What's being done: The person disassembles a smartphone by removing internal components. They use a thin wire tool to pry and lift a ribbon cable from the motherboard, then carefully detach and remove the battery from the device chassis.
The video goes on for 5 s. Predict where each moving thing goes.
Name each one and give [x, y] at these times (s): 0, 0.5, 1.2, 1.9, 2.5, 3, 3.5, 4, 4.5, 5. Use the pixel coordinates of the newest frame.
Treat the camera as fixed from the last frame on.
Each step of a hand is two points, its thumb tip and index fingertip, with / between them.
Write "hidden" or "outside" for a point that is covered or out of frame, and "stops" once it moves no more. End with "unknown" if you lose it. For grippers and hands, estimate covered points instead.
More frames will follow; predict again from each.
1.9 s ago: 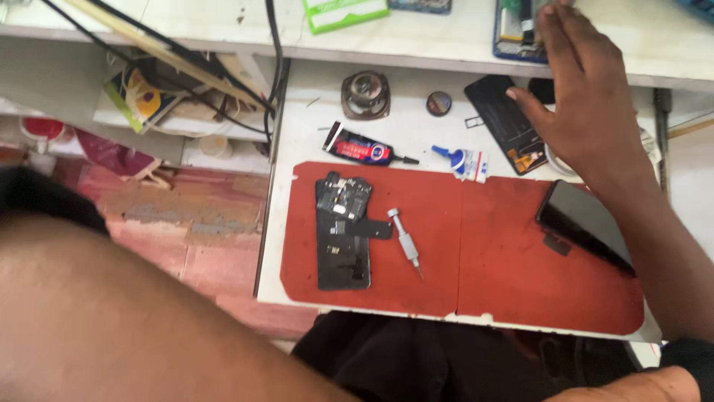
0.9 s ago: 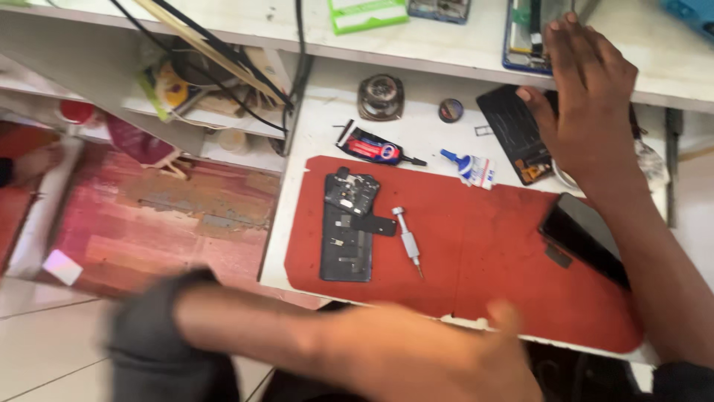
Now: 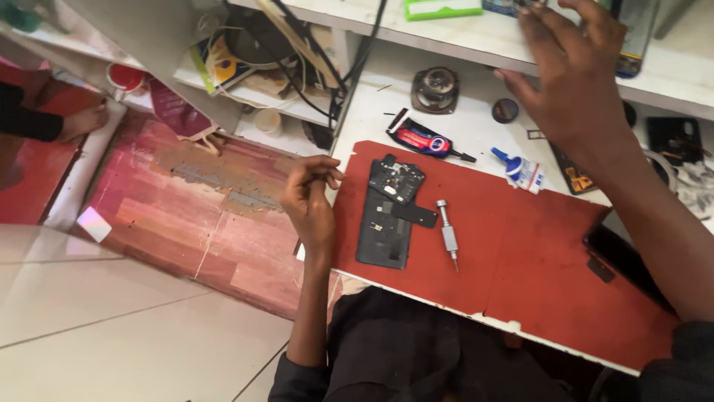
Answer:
open blue smartphone chassis: [505, 7] [505, 7] [505, 7] [532, 32] [483, 179] [475, 197] [483, 184] [476, 182] [471, 181] [483, 186]
thin black wire: hidden hidden hidden hidden hidden [514, 190] [522, 192] [536, 211] [574, 238] hidden
left hand: [321, 180]/[332, 163] [328, 180]/[345, 164] [340, 165]/[348, 164] [349, 167]/[355, 161] [423, 179]/[473, 171] [433, 219]/[438, 188] [438, 183]/[492, 195] [474, 209]/[478, 181] [471, 210]/[473, 175] [478, 219]/[476, 183]
right hand: [503, 84]/[529, 30] [532, 85]/[533, 75] [515, 86]/[537, 55] [540, 111]/[548, 106] [501, 256]/[506, 253] [526, 197]/[536, 177] [536, 202]/[539, 199] [581, 199]/[583, 208] [606, 190]/[610, 181] [513, 196]/[523, 176]

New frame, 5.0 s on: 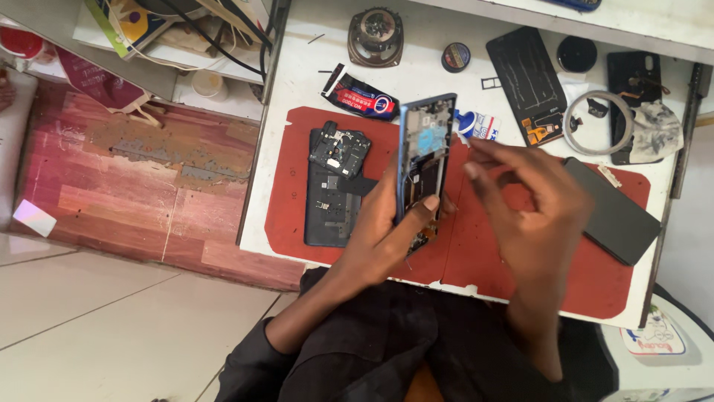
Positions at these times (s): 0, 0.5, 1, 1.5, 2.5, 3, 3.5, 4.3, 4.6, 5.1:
open blue smartphone chassis: [425, 171] [431, 168] [433, 167] [384, 153] [413, 164] [406, 166] [394, 159] [400, 164] stops
thin blue antenna cable: hidden hidden hidden [358, 166] [393, 187] [396, 183] [480, 189] [515, 205] [510, 204] [487, 190]
narrow black strip: hidden hidden [442, 183] [529, 218] [505, 209] [505, 209] hidden hidden hidden hidden
left hand: [431, 199]/[430, 153] [435, 205]/[429, 149] [428, 204]/[423, 143] [398, 172]/[391, 132] [359, 189]/[390, 144] [355, 180]/[385, 142] [376, 155]/[367, 107] [407, 168]/[397, 116] [407, 172]/[370, 111] [396, 167]/[374, 111]
right hand: [471, 168]/[481, 143] [448, 169]/[455, 156] [446, 171]/[453, 165] [560, 191]/[558, 190] [405, 204]/[413, 182] [407, 195]/[415, 187] [499, 203]/[511, 197] [492, 210]/[490, 202] [476, 206]/[484, 195] [472, 196]/[479, 192]

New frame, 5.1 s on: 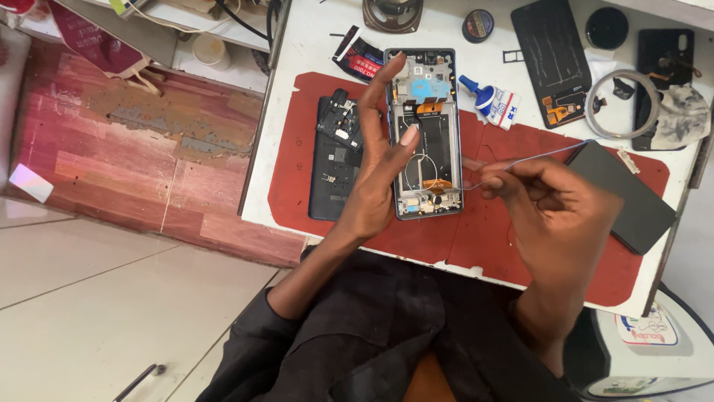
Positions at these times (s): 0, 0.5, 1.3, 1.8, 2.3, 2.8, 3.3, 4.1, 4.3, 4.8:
open blue smartphone chassis: [425, 133] [421, 132] [422, 135] [431, 143] [428, 141] [420, 136] [414, 128] stops
thin blue antenna cable: [511, 165] [509, 166] [524, 164] [524, 151] [521, 146] [528, 157] [493, 126] [538, 161] [519, 154] [475, 163]
left hand: [415, 135]/[393, 71] [405, 128]/[395, 63] [451, 165]/[459, 160] [468, 203]/[466, 188] [464, 194]/[463, 183] [461, 185]/[460, 173] [461, 182]/[462, 167] [391, 127]/[435, 95] [402, 138]/[427, 84] [420, 199]/[425, 81]
right hand: [494, 171]/[501, 167] [490, 172]/[496, 167] [504, 164]/[499, 162] [502, 156]/[499, 151] [505, 154]/[508, 139] [520, 160]/[515, 158] [484, 168]/[492, 158] [540, 171]/[529, 178] [515, 175]/[507, 175] [474, 166]/[483, 154]

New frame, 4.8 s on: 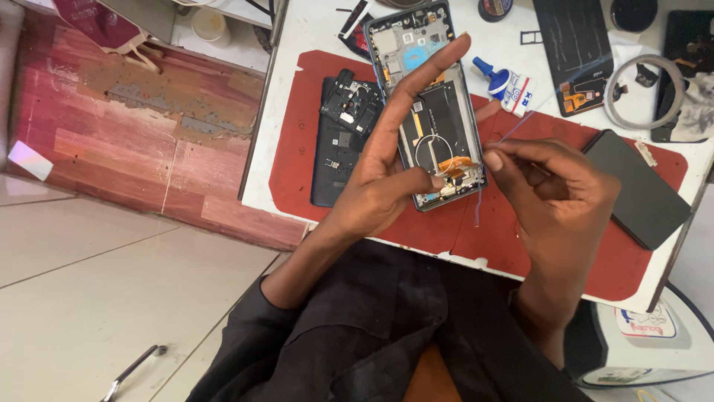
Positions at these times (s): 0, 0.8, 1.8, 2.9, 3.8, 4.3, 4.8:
thin blue antenna cable: [491, 151] [525, 129] [513, 120] [478, 126] [499, 134] [516, 139] [530, 140]
left hand: [430, 189]/[441, 59] [438, 187]/[444, 56] [443, 185]/[438, 67] [449, 172]/[410, 63] [439, 192]/[382, 58] [442, 187]/[387, 63] [452, 187]/[393, 54]
right hand: [490, 155]/[500, 141] [494, 154]/[502, 154] [488, 155]/[498, 158] [479, 159]/[485, 145] [490, 161]/[497, 158] [496, 163]/[504, 161] [500, 170]/[502, 174]

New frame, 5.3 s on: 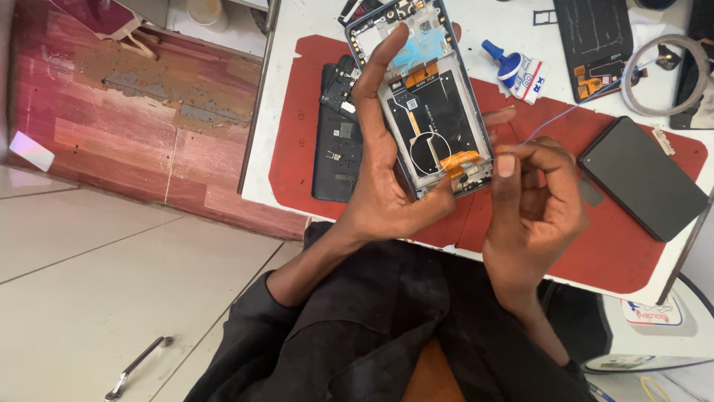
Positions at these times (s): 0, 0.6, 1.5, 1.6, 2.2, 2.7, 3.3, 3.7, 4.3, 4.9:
thin blue antenna cable: [538, 130] [534, 131] [515, 119] [520, 119] [528, 130] [534, 130] [553, 131] [546, 134] [537, 144] [509, 135]
left hand: [445, 179]/[388, 40] [438, 177]/[384, 42] [444, 174]/[375, 50] [445, 183]/[368, 48] [468, 184]/[359, 45] [459, 181]/[358, 39] [447, 187]/[368, 49] [443, 186]/[375, 48] [450, 175]/[370, 42] [449, 171]/[366, 45]
right hand: [504, 159]/[505, 163] [501, 160]/[505, 161] [494, 149]/[500, 147] [498, 148]/[504, 144] [502, 150]/[504, 158] [503, 161]/[506, 163] [509, 163]/[507, 164] [502, 165]/[503, 166] [493, 167]/[499, 167] [489, 161]/[498, 168]

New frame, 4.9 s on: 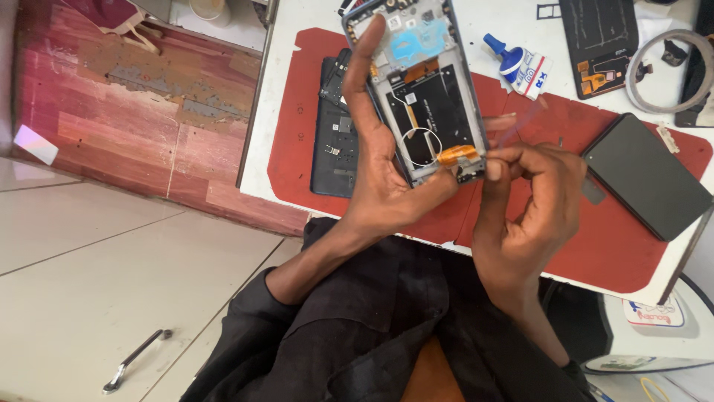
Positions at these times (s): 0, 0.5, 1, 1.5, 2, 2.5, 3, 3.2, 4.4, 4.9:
open blue smartphone chassis: [417, 94] [412, 93] [414, 92] [417, 92] [416, 95] [410, 89] [409, 91] [393, 92] [387, 84] [441, 161]
thin blue antenna cable: [513, 131] [512, 117] [520, 112] [517, 111] [531, 117] [524, 135] [516, 133] [506, 138] [410, 92] [441, 147]
left hand: [451, 167]/[366, 36] [454, 164]/[369, 34] [454, 163]/[371, 40] [456, 164]/[372, 44] [465, 159]/[373, 42] [453, 155]/[365, 41] [456, 156]/[358, 43] [449, 150]/[328, 40] [454, 144]/[291, 41] [388, 108]/[393, 71]
right hand: [491, 157]/[501, 165] [485, 154]/[489, 152] [488, 144]/[492, 143] [485, 138]/[490, 139] [487, 137]/[493, 140] [491, 149]/[505, 152] [488, 150]/[496, 152] [475, 155]/[480, 157] [467, 144]/[471, 107] [517, 130]/[518, 106]

